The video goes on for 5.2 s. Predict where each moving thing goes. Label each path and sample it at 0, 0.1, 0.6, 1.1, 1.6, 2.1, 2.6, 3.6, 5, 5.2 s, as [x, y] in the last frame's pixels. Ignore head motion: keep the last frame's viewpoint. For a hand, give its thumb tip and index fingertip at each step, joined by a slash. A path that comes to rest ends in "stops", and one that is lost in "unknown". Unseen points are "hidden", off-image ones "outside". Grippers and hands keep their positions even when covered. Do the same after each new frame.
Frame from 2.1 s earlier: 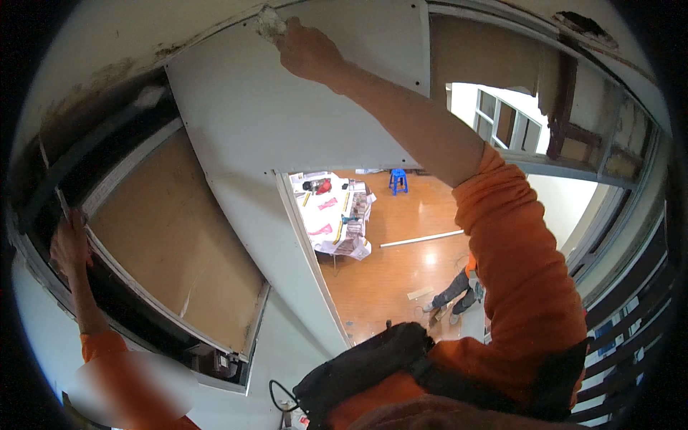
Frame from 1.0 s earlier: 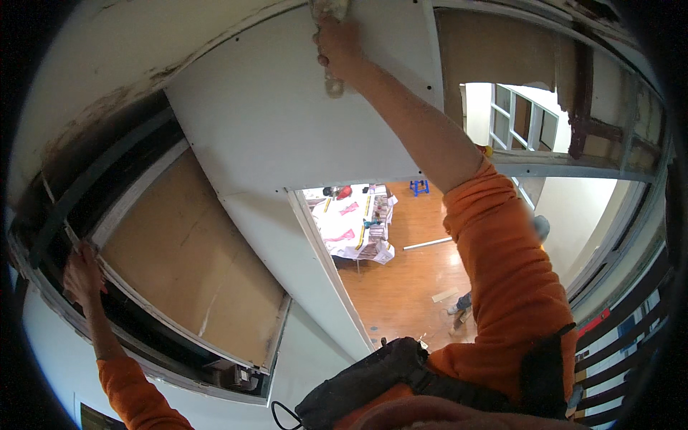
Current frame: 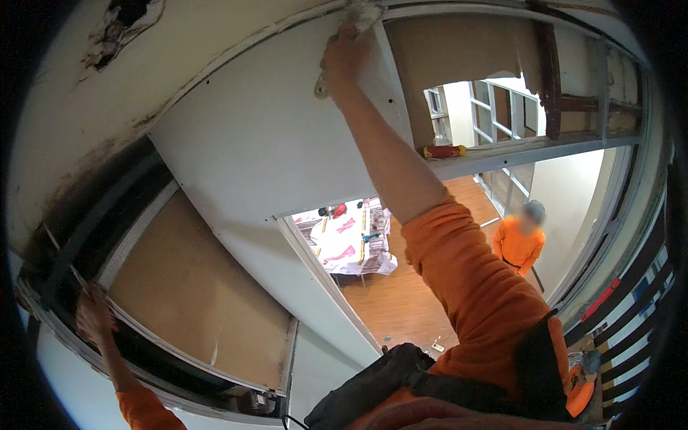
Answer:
wooden-handled putty scraper: [349, 37] [349, 33] [404, 37] [370, 38] [389, 41] [374, 42] [372, 38] [352, 45] [345, 45] [335, 49]
right hand: [339, 30]/[341, 28] [296, 54]/[300, 49] [402, 28]/[396, 38] [376, 16]/[371, 25] [382, 27]/[381, 34] [375, 23]/[373, 32] [360, 28]/[357, 34] [343, 35]/[345, 40] [341, 35]/[341, 43] [332, 34]/[331, 43]

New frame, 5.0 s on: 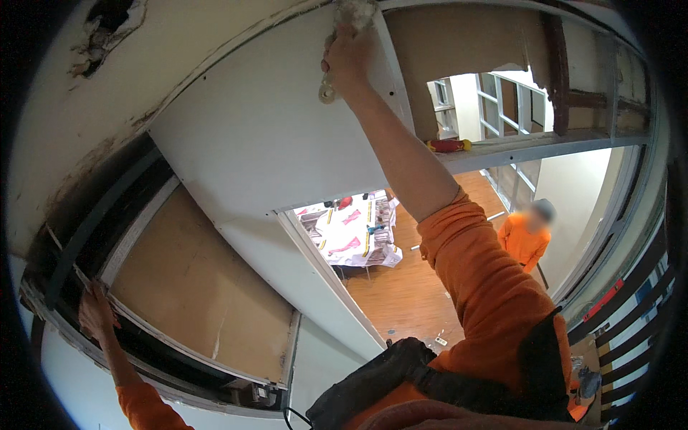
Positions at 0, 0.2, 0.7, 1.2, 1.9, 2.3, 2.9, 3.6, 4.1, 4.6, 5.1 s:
wooden-handled putty scraper: [344, 37] [334, 40] [351, 56] [365, 221] [370, 357] [351, 330] [103, 298] [94, 290] stops
red utility knife: hidden hidden hidden hidden [387, 350] [374, 327] [310, 151] [183, 106] [196, 93] [224, 72] [223, 85]
left hand: [93, 283]/[93, 294] [90, 288]/[90, 298] [93, 285]/[93, 298] [295, 377]/[302, 376] [370, 346]/[382, 342] [353, 318]/[369, 322] [93, 282]/[86, 283] [91, 281]/[90, 291] [92, 289]/[88, 293] [95, 286]/[87, 291] [92, 282]/[92, 293]
right hand: [340, 25]/[340, 34] [330, 25]/[330, 34] [348, 22]/[343, 30] [435, 359]/[435, 361] [388, 347]/[381, 354] [376, 330]/[371, 334] [316, 173]/[319, 159] [184, 114]/[190, 99] [195, 92]/[208, 79] [218, 73]/[237, 63] [218, 95]/[229, 83]

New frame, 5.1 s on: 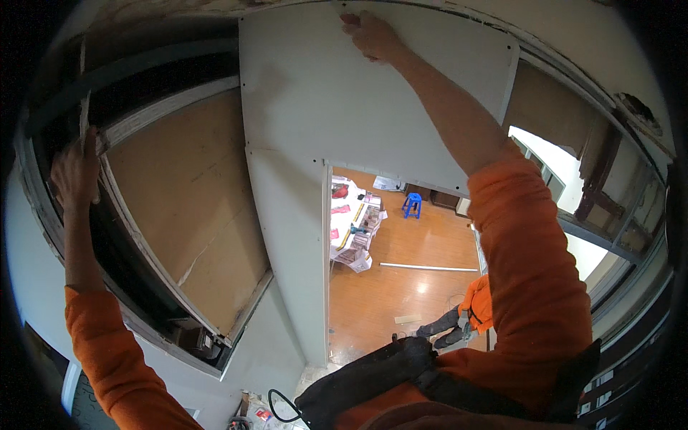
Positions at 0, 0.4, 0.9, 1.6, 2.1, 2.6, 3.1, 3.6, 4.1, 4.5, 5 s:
red utility knife: [351, 21] [353, 18] [402, 40] [379, 16] [397, 29] [364, 11] [423, 22] [363, 12] [394, 18] [381, 13] [364, 6]
left hand: [90, 134]/[80, 148] [84, 143]/[79, 144] [89, 135]/[81, 150] [88, 140]/[83, 133] [85, 136]/[77, 141] [88, 134]/[81, 132] [83, 144]/[81, 135] [92, 132]/[84, 138] [93, 131]/[86, 137] [91, 132]/[80, 143] [83, 137]/[74, 140]
right hand: [343, 27]/[354, 24] [349, 27]/[353, 32] [392, 41]/[398, 51] [375, 11]/[391, 14] [391, 33]/[407, 32] [363, 8]/[377, 10] [418, 15]/[433, 22] [358, 15]/[375, 16] [382, 21]/[396, 19] outside [365, 18]/[377, 10]

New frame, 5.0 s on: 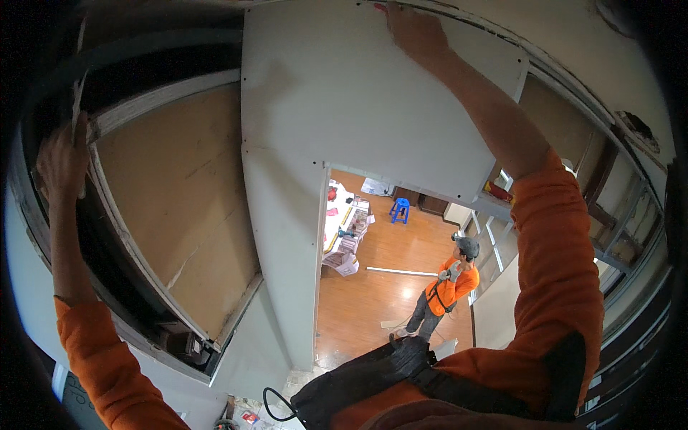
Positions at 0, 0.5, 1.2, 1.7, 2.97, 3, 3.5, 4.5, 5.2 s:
red utility knife: [384, 10] [371, 12] [417, 32] [396, 26] [453, 55] [449, 53] [462, 40] [367, 23] [322, 33]
left hand: [80, 121]/[70, 123] [79, 125]/[70, 123] [88, 118]/[78, 131] [84, 124]/[74, 135] [83, 122]/[73, 131] [83, 123]/[73, 133] [86, 122]/[71, 139] [78, 129]/[64, 142] [95, 116]/[83, 128]
right hand: [385, 22]/[396, 16] [375, 19]/[384, 8] [409, 37]/[420, 34] [390, 25]/[401, 23] [446, 58]/[457, 59] [443, 59]/[454, 59] [452, 41]/[463, 44] [385, 13]/[372, 11] [313, 24]/[310, 29]

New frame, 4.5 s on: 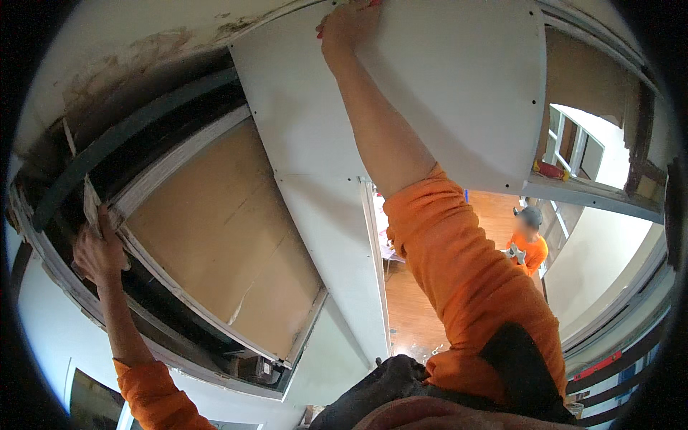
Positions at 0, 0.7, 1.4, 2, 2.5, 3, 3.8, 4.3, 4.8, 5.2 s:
wooden-handled putty scraper: [99, 220] [109, 203] [103, 217] [98, 222] [97, 220] [96, 223] [90, 220] [96, 220] stops
red utility knife: [348, 17] [310, 41] [352, 14] [481, 39] [478, 20] [452, 16] [446, 23] [299, 109] [461, 21] [471, 22]
left hand: [101, 212]/[93, 224] [113, 195]/[107, 207] [105, 205]/[101, 212] [104, 211]/[95, 221] [103, 213]/[96, 226] [97, 214]/[90, 228] [93, 210]/[91, 222] [104, 213]/[95, 227] [99, 212]/[92, 226] [104, 211]/[96, 224]
right hand: [362, 1]/[348, 3] [297, 36]/[297, 42] [328, 5]/[334, 16] [491, 20]/[478, 18] [482, 3]/[469, 1] outside [448, 8]/[438, 15] [341, 88]/[338, 88] [471, 2]/[456, 9] outside/[469, 3]

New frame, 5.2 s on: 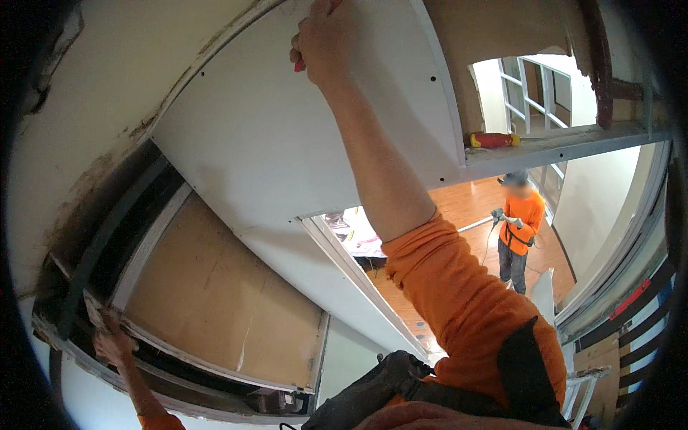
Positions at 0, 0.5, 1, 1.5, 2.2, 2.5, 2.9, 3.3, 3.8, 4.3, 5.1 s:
wooden-handled putty scraper: [102, 320] [102, 320] [101, 322] [94, 325] [100, 320] [100, 321] [101, 324] [100, 322] [100, 322] [105, 318] [263, 281]
red utility knife: [318, 30] [291, 63] [311, 29] [207, 217] [320, 28] [322, 29] [226, 111] [314, 56] [311, 30] [244, 218] [494, 263]
left hand: [105, 313]/[103, 324] [102, 313]/[104, 326] [101, 312]/[103, 328] [97, 313]/[97, 321] [101, 311]/[103, 326] [103, 312]/[103, 325] [98, 309]/[101, 323] [101, 312]/[100, 325] [102, 314]/[103, 327] [105, 309]/[106, 321] [247, 237]/[256, 247]
right hand: [315, 1]/[310, 10] [287, 47]/[274, 63] outside/[304, 4] [190, 188]/[193, 174] [326, 8]/[314, 2] [322, 4]/[313, 3] [226, 74]/[234, 73] [318, 25]/[306, 42] [307, 6]/[295, 16] [237, 222]/[244, 221] [491, 263]/[492, 259]

